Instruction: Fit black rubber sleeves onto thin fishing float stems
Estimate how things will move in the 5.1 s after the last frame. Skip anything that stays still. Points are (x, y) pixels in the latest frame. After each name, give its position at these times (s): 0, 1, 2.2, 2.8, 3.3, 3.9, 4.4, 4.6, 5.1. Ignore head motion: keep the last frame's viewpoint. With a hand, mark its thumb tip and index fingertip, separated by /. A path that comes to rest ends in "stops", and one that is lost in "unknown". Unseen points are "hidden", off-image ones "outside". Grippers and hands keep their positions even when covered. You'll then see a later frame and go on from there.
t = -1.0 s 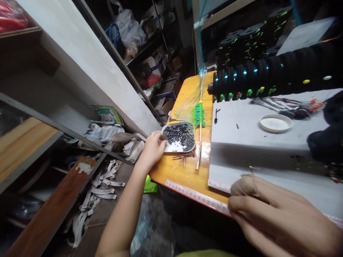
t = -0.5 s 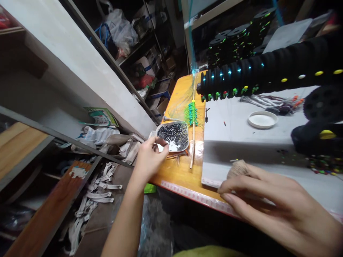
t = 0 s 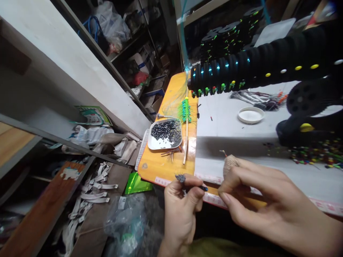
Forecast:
grey-tipped bundle of thin stems: (181, 180) (183, 201) (178, 188) (186, 206) (169, 222) (200, 180) (183, 181) (185, 180) (186, 178)
small black rubber sleeve: (204, 188) (210, 195) hidden hidden (216, 132) stops
left hand: (204, 187)/(198, 183) (213, 197)/(205, 200) (201, 200)/(204, 205) (204, 211)/(211, 222) (197, 216)/(191, 219) (205, 183)/(217, 183) (191, 184)/(200, 195) (192, 184)/(200, 195) (194, 181)/(201, 193)
right hand: (222, 186)/(231, 203) (214, 193)/(210, 201) (218, 204)/(209, 209) (212, 174)/(200, 169) (215, 215)/(198, 218) (211, 181)/(204, 183) (214, 183)/(209, 189) (213, 184)/(206, 187) (214, 188)/(206, 188)

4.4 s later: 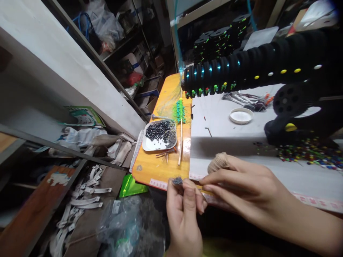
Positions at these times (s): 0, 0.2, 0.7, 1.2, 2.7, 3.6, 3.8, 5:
grey-tipped bundle of thin stems: (177, 183) (180, 182) (181, 179) (165, 193) (144, 204) (163, 162) (165, 156) (182, 193)
orange-tipped bundle of thin stems: (165, 154) (165, 154) (165, 154) (165, 154) (165, 154) (169, 152) (171, 153) (199, 185)
small black rubber sleeve: (209, 132) (209, 132) (209, 132) (209, 132) (187, 145) (200, 122) stops
left hand: (186, 186)/(195, 196) (187, 185)/(195, 196) (189, 183)/(195, 194) (171, 188)/(179, 191) (165, 199)/(168, 200) (167, 154)/(171, 152) (168, 158)/(169, 153) (202, 184)/(201, 190)
right hand: (208, 184)/(203, 190) (207, 185)/(201, 188) (208, 189)/(200, 189) (214, 187)/(207, 196) (212, 84)/(188, 95) (205, 182)/(196, 186) (206, 187)/(199, 198) (209, 183)/(208, 192)

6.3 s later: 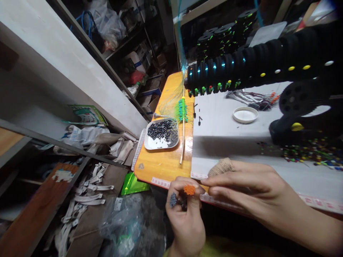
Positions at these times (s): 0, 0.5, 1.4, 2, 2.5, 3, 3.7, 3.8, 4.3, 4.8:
grey-tipped bundle of thin stems: (174, 200) (164, 209) (201, 181) (206, 187) (207, 192) (179, 187) (182, 186) (185, 185) (168, 195) (148, 141)
orange-tipped bundle of thin stems: (189, 190) (141, 192) (170, 165) stops
left hand: (192, 185)/(196, 193) (154, 185)/(159, 193) (205, 180)/(218, 194) (205, 193)/(212, 180) (204, 196)/(212, 184) (184, 186)/(189, 196) (185, 186)/(190, 197) (188, 187)/(194, 198) (176, 192)/(184, 198) (158, 139)/(159, 139)
right hand: (211, 186)/(204, 189) (224, 178)/(217, 186) (210, 179)/(208, 186) (212, 181)/(211, 190) (213, 184)/(208, 190) (213, 184)/(208, 190) (214, 184)/(205, 190) (213, 186)/(206, 189) (219, 191)/(208, 193) (213, 188)/(209, 193)

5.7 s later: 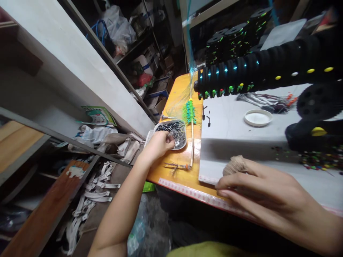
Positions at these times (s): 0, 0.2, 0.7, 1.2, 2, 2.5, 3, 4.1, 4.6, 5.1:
grey-tipped bundle of thin stems: (169, 138) (165, 140) (162, 141) (158, 140) (181, 166) (191, 171) (190, 173) (190, 205) (180, 221) (204, 180)
left hand: (175, 142)/(172, 144) (172, 143)/(170, 146) (166, 144)/(171, 145) (165, 144)/(168, 145) (205, 175)/(194, 180) (215, 176)/(208, 189) (213, 180)/(209, 186) (208, 207)/(212, 217) (187, 198)/(188, 195) (211, 184)/(213, 184)
right hand: (226, 187)/(220, 194) (226, 187)/(219, 195) (224, 190)/(218, 197) (226, 185)/(219, 192) (226, 189)/(235, 203) (225, 194)/(240, 207) (223, 187)/(231, 203) (222, 140)/(206, 148) (226, 216)/(208, 216) (216, 180)/(210, 186)

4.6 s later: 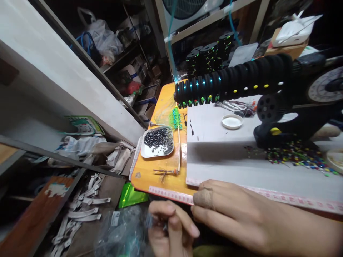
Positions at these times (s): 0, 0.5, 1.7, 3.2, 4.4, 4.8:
grey-tipped bundle of thin stems: (165, 227) (190, 183) (178, 197) (157, 192) (161, 235) (131, 204)
left hand: (171, 203)/(173, 199) (195, 187)/(198, 186) (181, 193)/(189, 201) (169, 189)/(180, 197) (167, 232)/(181, 240) (147, 201)/(152, 207)
right hand: (206, 215)/(193, 218) (198, 182)/(193, 188) (199, 189)/(194, 198) (204, 183)/(201, 192) (216, 210)/(214, 230) (213, 196)/(206, 209)

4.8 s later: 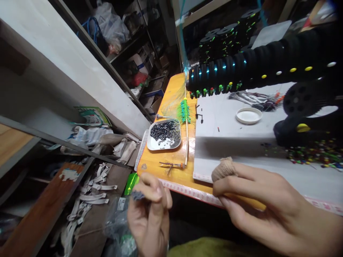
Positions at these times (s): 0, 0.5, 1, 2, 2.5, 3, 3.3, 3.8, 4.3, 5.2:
grey-tipped bundle of thin stems: (138, 195) (162, 161) (171, 168) (188, 204) (175, 211) (180, 210) (189, 208) (159, 202) (167, 175) (204, 184)
orange-tipped bundle of thin stems: (174, 166) (174, 166) (178, 166) (193, 184) (181, 191) (185, 191) (195, 190) (165, 187) (174, 167) (174, 167)
left hand: (154, 194)/(160, 199) (162, 158)/(177, 161) (173, 166)/(177, 162) (199, 185)/(203, 190) (185, 186)/(190, 197) (189, 187)/(193, 196) (195, 186)/(198, 194) (172, 186)/(178, 197) (169, 174)/(169, 163) (204, 183)/(212, 186)
right hand: (225, 194)/(217, 206) (216, 182)/(212, 191) (215, 180)/(210, 188) (212, 180)/(209, 188) (213, 182)/(209, 191) (212, 181)/(208, 189) (211, 188)/(204, 190) (218, 186)/(213, 192) (215, 178)/(214, 188) (213, 177)/(208, 183)

